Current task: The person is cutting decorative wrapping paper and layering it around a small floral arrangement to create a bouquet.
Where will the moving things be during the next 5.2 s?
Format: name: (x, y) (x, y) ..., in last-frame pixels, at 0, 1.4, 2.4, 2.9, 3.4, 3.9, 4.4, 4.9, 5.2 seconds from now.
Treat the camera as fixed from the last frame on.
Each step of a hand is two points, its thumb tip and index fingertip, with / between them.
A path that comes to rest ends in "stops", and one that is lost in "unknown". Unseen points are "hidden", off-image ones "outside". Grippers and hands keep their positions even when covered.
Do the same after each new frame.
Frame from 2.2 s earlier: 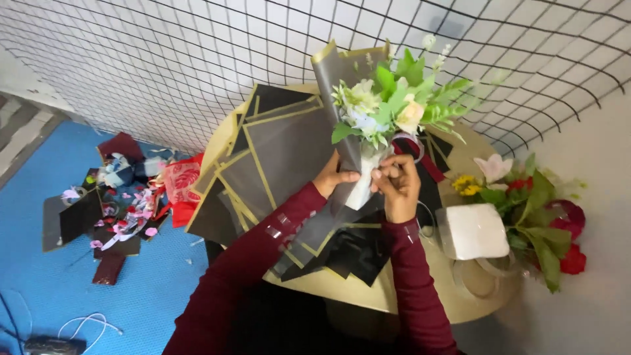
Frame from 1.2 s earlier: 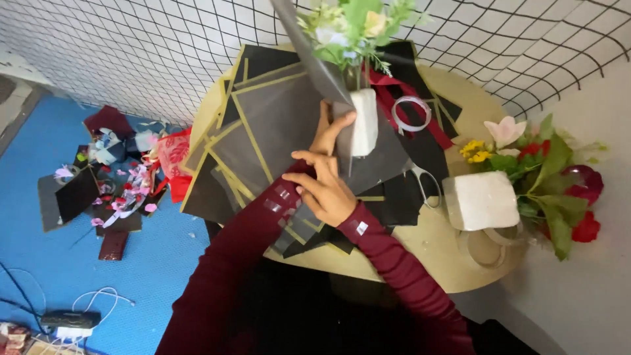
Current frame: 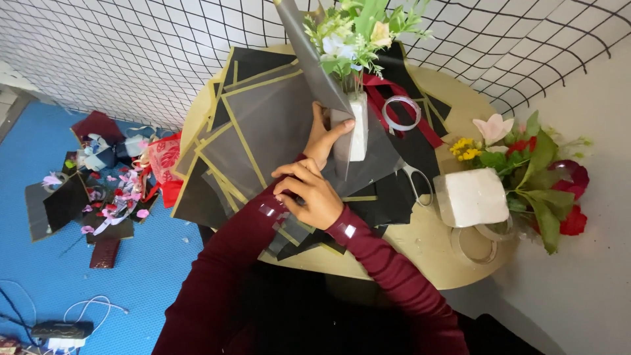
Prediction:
left hand: (357, 122)/(335, 105) (356, 120)/(334, 105) (356, 118)/(319, 89) (353, 119)/(323, 99) (360, 125)/(314, 82) (351, 114)/(306, 97) (353, 118)/(314, 90) (337, 135)/(354, 110) (334, 141)/(346, 113)
right hand: (279, 193)/(276, 191) (283, 191)/(280, 198) (353, 143)/(365, 138) (349, 143)/(362, 142) (347, 146)/(363, 132) (335, 146)/(361, 129) (341, 154)/(361, 134) (357, 143)/(370, 116) (353, 142)/(370, 116)

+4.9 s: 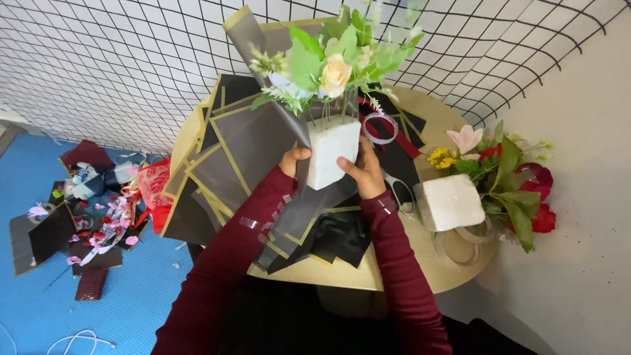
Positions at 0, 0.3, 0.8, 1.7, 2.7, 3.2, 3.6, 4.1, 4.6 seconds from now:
small flower bouquet on a white foam base with grey wrapping paper: (325, 99) (326, 97) (356, 89) (341, 96) (331, 99) (331, 99) (347, 102) (351, 95) (350, 95)
left hand: (318, 151)/(332, 127) (316, 156)/(326, 130) (343, 144)/(330, 126) (333, 135)/(323, 113) (329, 132)/(322, 119) (328, 132)/(322, 119) (338, 140)/(331, 122) stops
right hand: (336, 157)/(347, 131) (333, 156)/(347, 131) (353, 143)/(384, 127) (342, 155)/(332, 139) (257, 217)/(253, 217) (260, 218)/(259, 221) (346, 145)/(347, 135) (343, 133)/(341, 130) (339, 136)/(338, 127)

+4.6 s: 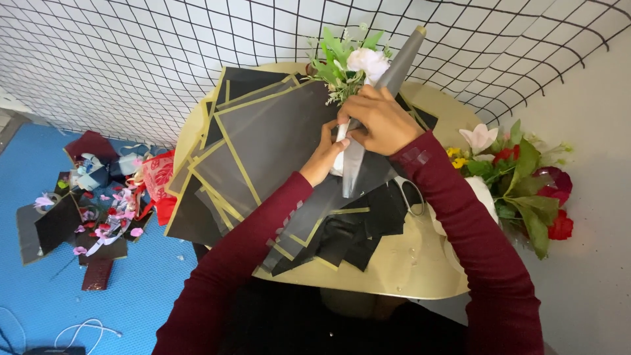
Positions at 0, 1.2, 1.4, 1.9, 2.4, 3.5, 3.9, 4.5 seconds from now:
left hand: (349, 139)/(341, 121) (355, 142)/(342, 114) (354, 142)/(341, 114) (351, 140)/(340, 116) (353, 146)/(333, 115) (351, 140)/(329, 112) (350, 135)/(337, 113) (351, 139)/(335, 112)
right hand: (349, 133)/(347, 125) (363, 122)/(360, 120) (368, 141)/(355, 139) (375, 149)/(359, 148) (369, 143)/(350, 131) (366, 149)/(346, 120) (369, 151)/(353, 131) (375, 157)/(354, 136)

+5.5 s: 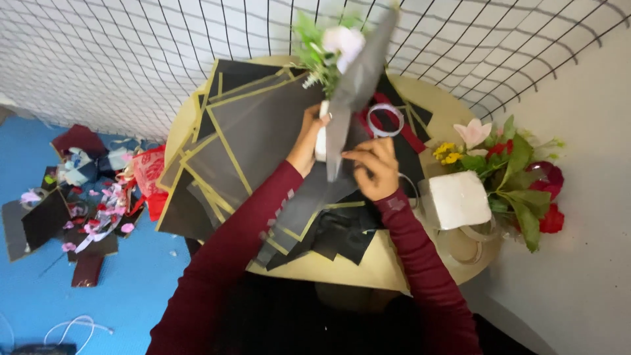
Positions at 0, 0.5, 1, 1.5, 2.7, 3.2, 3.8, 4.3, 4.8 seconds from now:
small flower bouquet on a white foam base with grey wrapping paper: (341, 82) (321, 79) (321, 79) (321, 77) (342, 84) stops
left hand: (330, 117)/(326, 107) (312, 109)/(316, 108) (311, 107)/(314, 110) (318, 108)/(314, 106) (338, 118)/(327, 108) stops
right hand: (356, 163)/(341, 158) (293, 191)/(295, 185) (290, 196)/(293, 189) (293, 210)/(298, 207) (342, 148)/(343, 143) (340, 145)/(341, 143) (341, 144)/(339, 145) (338, 142)/(330, 136) (339, 143)/(330, 138)

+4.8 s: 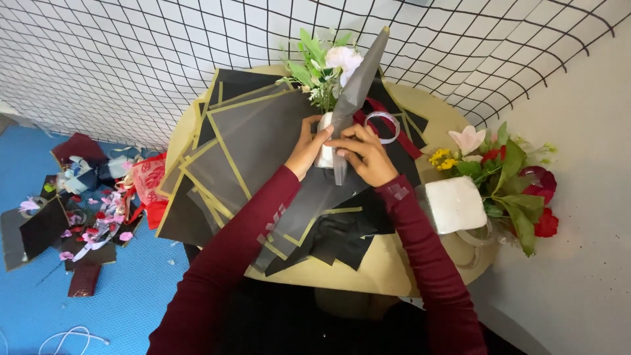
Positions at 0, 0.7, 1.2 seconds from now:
right hand: (338, 150)/(328, 145) (343, 158)/(337, 157) (343, 152)/(338, 156)

